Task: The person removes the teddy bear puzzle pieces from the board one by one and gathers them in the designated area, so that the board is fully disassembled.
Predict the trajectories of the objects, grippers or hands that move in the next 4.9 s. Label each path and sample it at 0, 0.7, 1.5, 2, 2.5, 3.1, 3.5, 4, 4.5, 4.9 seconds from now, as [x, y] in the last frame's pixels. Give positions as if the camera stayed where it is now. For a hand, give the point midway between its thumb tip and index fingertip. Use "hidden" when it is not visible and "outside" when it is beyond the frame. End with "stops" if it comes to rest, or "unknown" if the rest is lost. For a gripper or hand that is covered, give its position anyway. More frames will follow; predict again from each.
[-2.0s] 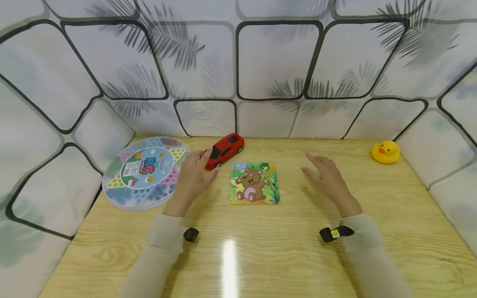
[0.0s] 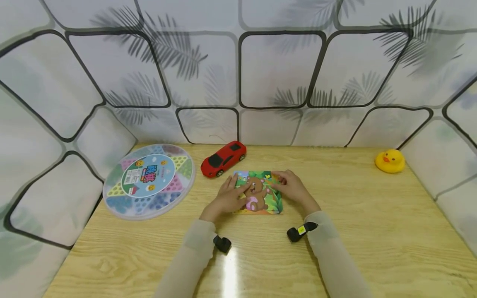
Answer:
green puzzle piece with yellow butterfly: [268, 177] [269, 177] [269, 177] [269, 177] [269, 178] [270, 177] [278, 173] [292, 169] [299, 167] [298, 167]
right hand: [271, 179] [271, 179] [271, 178] [271, 177] [272, 176] [273, 175] [282, 170] [296, 166] [303, 164] [302, 164]

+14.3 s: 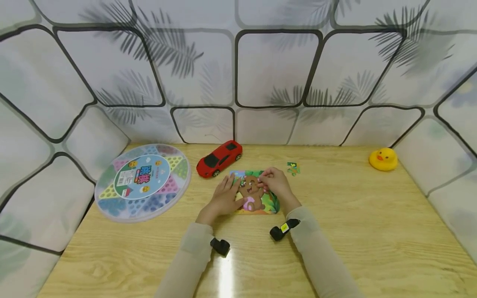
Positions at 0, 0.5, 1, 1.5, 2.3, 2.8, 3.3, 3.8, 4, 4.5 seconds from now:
puzzle piece with brown bear head: [252, 177] [252, 176] [253, 176] [253, 176] [268, 174] [295, 167] [312, 167] stops
right hand: [260, 176] [259, 174] [259, 173] [260, 173] [276, 169] [301, 164] [321, 164] stops

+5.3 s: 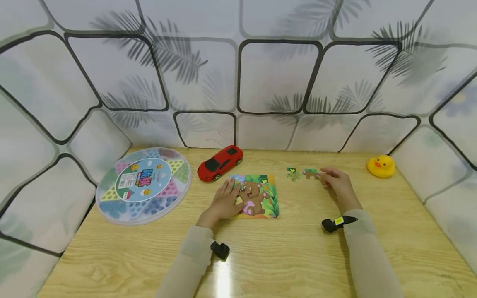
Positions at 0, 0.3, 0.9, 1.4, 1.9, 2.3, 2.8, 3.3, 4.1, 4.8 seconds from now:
right hand: [320, 171] [318, 170] [306, 168] [290, 169] [269, 173] [254, 175] [245, 181] [244, 182] stops

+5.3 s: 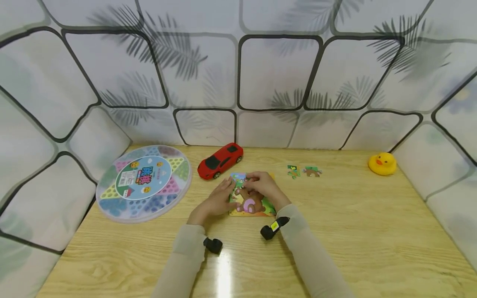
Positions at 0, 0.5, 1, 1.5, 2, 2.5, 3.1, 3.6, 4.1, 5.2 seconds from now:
blue and green corner puzzle piece: [238, 180] [239, 180] [240, 180] [240, 179] [242, 178] [243, 178] [246, 177] [269, 173] [299, 171] [333, 169]
right hand: [244, 180] [244, 179] [244, 176] [247, 174] [247, 175] [248, 174] [252, 173] [275, 169] [305, 168] [340, 166]

